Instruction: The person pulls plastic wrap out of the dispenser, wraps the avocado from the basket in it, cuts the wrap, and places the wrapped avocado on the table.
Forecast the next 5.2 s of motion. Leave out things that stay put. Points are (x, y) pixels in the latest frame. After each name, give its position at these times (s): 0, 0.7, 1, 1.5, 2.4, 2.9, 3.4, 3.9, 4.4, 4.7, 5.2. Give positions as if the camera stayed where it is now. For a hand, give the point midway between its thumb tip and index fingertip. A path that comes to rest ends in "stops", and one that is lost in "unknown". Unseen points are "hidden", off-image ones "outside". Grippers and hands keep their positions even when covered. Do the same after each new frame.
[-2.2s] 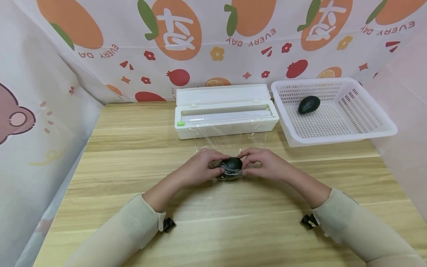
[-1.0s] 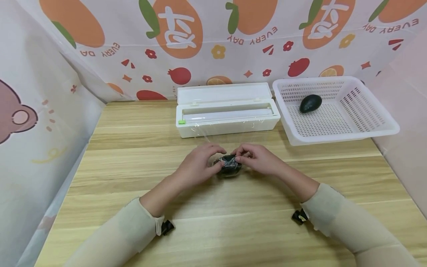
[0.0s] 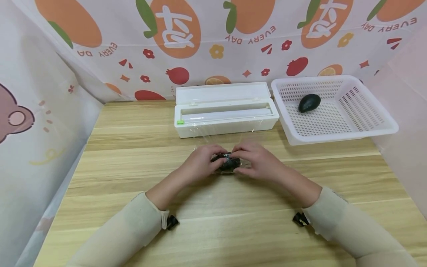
dark green avocado: (227, 162) (226, 161) (225, 157) (225, 156) (225, 149) (225, 147) (223, 145) (223, 143) stops
clear plastic wrap sheet: (228, 142) (227, 142) (227, 140) (227, 139) (226, 137) (227, 136) (226, 135) (225, 133) stops
left hand: (217, 158) (213, 161) (211, 158) (212, 155) (210, 150) (209, 147) (208, 144) stops
right hand: (221, 164) (219, 162) (219, 156) (218, 156) (217, 147) (219, 145) (214, 147) (213, 145) (215, 141) (221, 137) (217, 141)

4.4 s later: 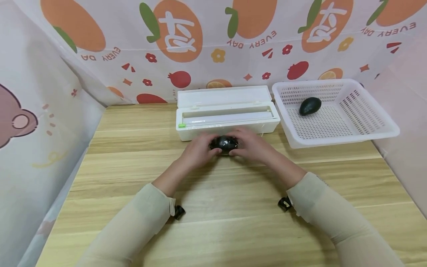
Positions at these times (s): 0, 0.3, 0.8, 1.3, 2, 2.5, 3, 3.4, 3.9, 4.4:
clear plastic wrap sheet: (227, 134) (227, 134) (226, 133) (225, 133) (225, 133) (225, 133) (225, 132) (223, 134) (220, 139) (220, 139)
left hand: (210, 145) (209, 145) (209, 145) (204, 142) (201, 142) (202, 143) (202, 143) (198, 142) (175, 135) (167, 128)

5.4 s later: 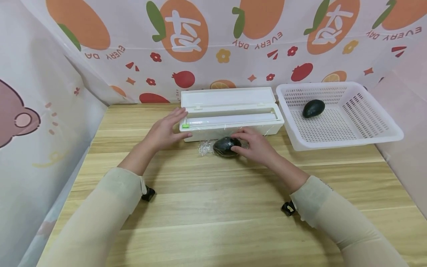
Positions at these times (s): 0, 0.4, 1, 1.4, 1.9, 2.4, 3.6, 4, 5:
clear plastic wrap sheet: (224, 142) (224, 142) (224, 142) (223, 142) (223, 142) (223, 142) (214, 147) stops
right hand: (220, 144) (219, 144) (220, 145) (219, 144) (219, 144) (219, 143) (205, 134) (186, 124) (172, 127)

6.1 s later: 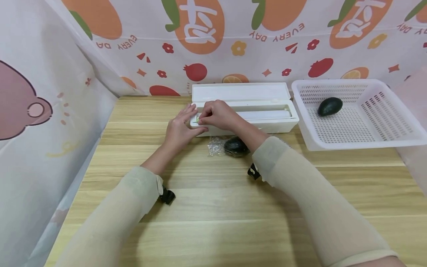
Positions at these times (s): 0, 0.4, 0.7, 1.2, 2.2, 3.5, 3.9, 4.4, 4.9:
green slide cutter: (198, 120) (198, 120) (198, 120) (204, 120) (207, 122) (224, 120) (231, 120) (240, 119) (256, 118)
right hand: (187, 122) (187, 121) (188, 121) (193, 121) (196, 120) (212, 120) (219, 120) (228, 118) (245, 116)

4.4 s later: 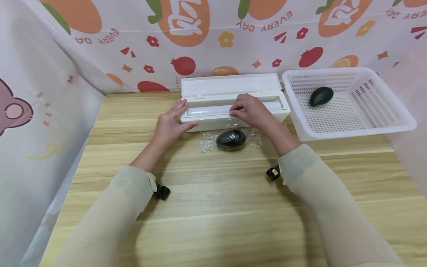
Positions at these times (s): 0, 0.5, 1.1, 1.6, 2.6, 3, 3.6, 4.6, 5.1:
green slide cutter: (231, 113) (248, 112) (265, 110) (274, 109) (284, 108) (284, 108) hidden (287, 108) (287, 108)
white plastic basket: (346, 103) (346, 103) (351, 102) (354, 103) (363, 104) stops
left hand: (181, 113) (181, 113) (182, 113) (181, 113) (182, 113) (181, 113) (181, 112) (180, 113) (185, 129)
right hand: (218, 113) (235, 110) (253, 108) (261, 107) (273, 107) (273, 106) (245, 113) (226, 134) (222, 138)

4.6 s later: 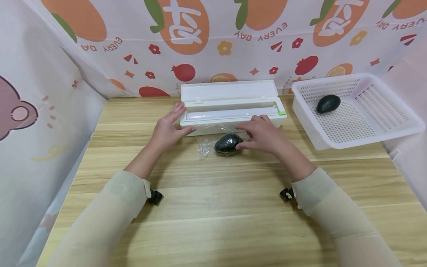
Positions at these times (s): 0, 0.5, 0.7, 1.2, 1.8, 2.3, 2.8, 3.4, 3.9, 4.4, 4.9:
clear plastic wrap sheet: (223, 143) (221, 142) (221, 142) (225, 143) (230, 144) (232, 147) (231, 147) (229, 147) stops
left hand: (179, 117) (185, 132) (188, 139) (205, 137) (212, 146) (209, 150) (205, 148) (204, 149) (205, 148) (211, 140) (208, 140)
right hand: (224, 138) (220, 141) (221, 142) (222, 143) (223, 140) (225, 142) (229, 146) (230, 149) (228, 143) (226, 146) (224, 143)

